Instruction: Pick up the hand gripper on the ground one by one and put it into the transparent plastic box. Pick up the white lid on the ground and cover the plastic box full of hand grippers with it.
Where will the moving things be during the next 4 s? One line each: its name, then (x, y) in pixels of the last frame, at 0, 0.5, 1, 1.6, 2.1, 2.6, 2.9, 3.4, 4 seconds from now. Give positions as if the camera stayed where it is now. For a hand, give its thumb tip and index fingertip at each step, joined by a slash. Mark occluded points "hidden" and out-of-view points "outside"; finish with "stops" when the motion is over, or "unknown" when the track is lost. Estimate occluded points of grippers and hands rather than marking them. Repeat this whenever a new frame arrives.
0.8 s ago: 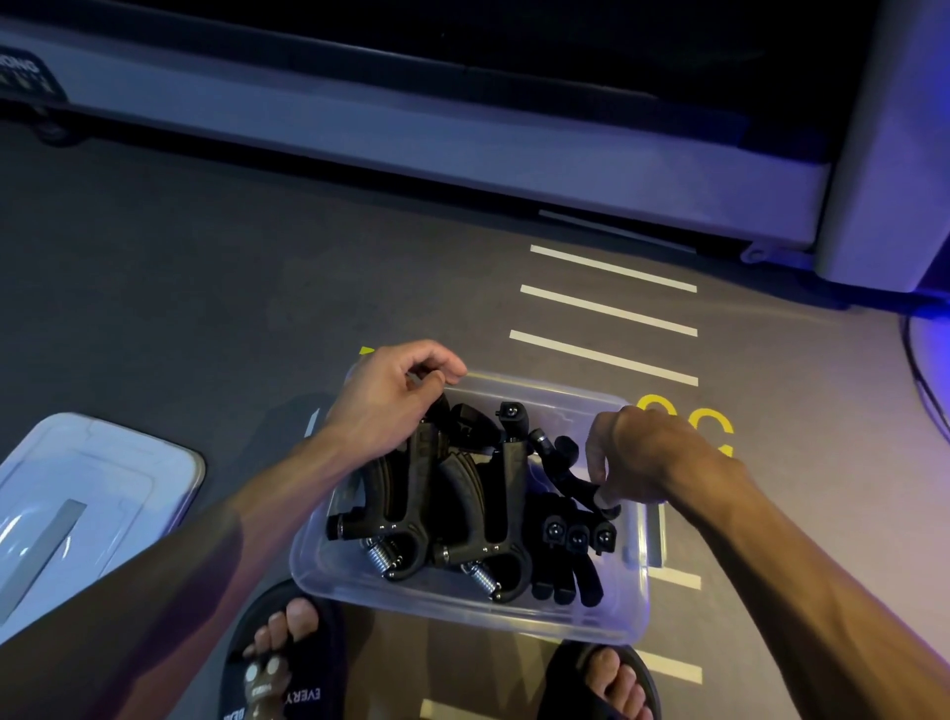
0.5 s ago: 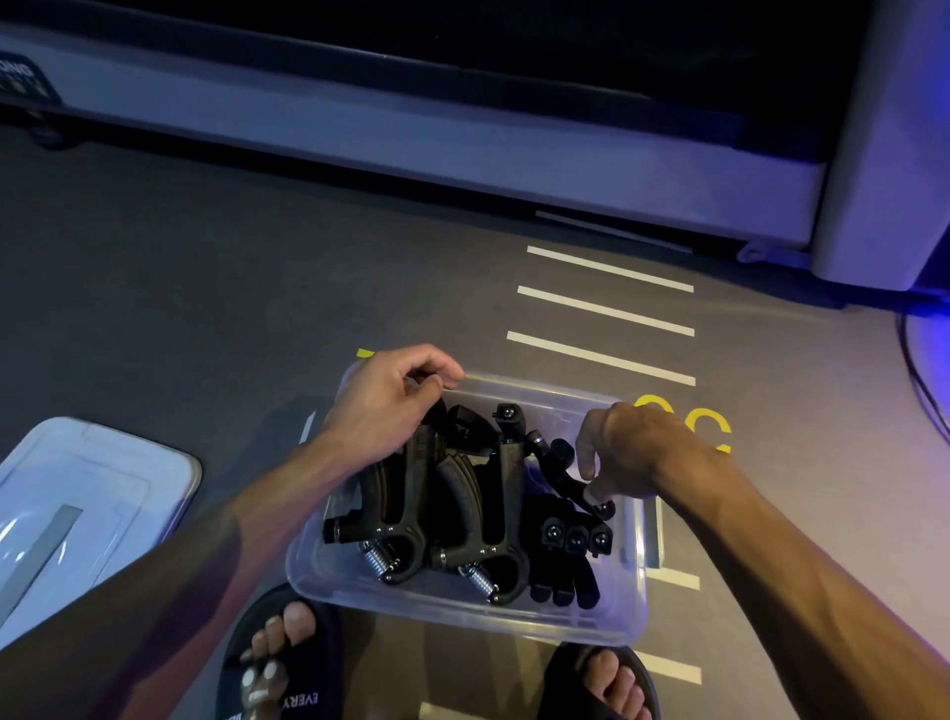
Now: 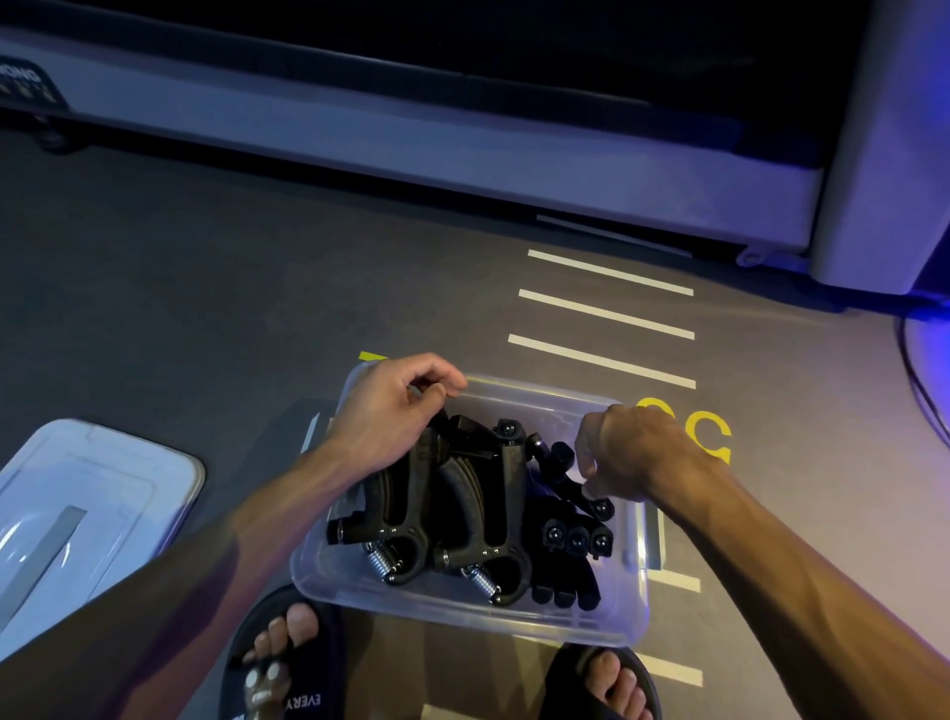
white plastic lid: (67, 540) (67, 540) (67, 540) (67, 540) (97, 494) (424, 412) (478, 504) (482, 496) (480, 418)
transparent plastic box: (475, 509) (475, 509) (475, 509) (475, 509) (475, 509) (475, 509) (475, 498) (475, 481) (476, 461)
left hand: (439, 388)/(465, 388) (434, 390)/(460, 392) (185, 426)/(196, 415) outside outside (223, 399)/(227, 365) (327, 463)/(332, 422) (346, 448)/(337, 408) (352, 350)/(338, 386)
right hand: (586, 480)/(584, 449) (526, 426)/(527, 426) (351, 448)/(347, 438) (174, 441)/(178, 411) (180, 396)/(205, 408) (571, 406)/(608, 436) (615, 499)/(654, 566) (606, 498)/(647, 503) (593, 410)/(620, 438)

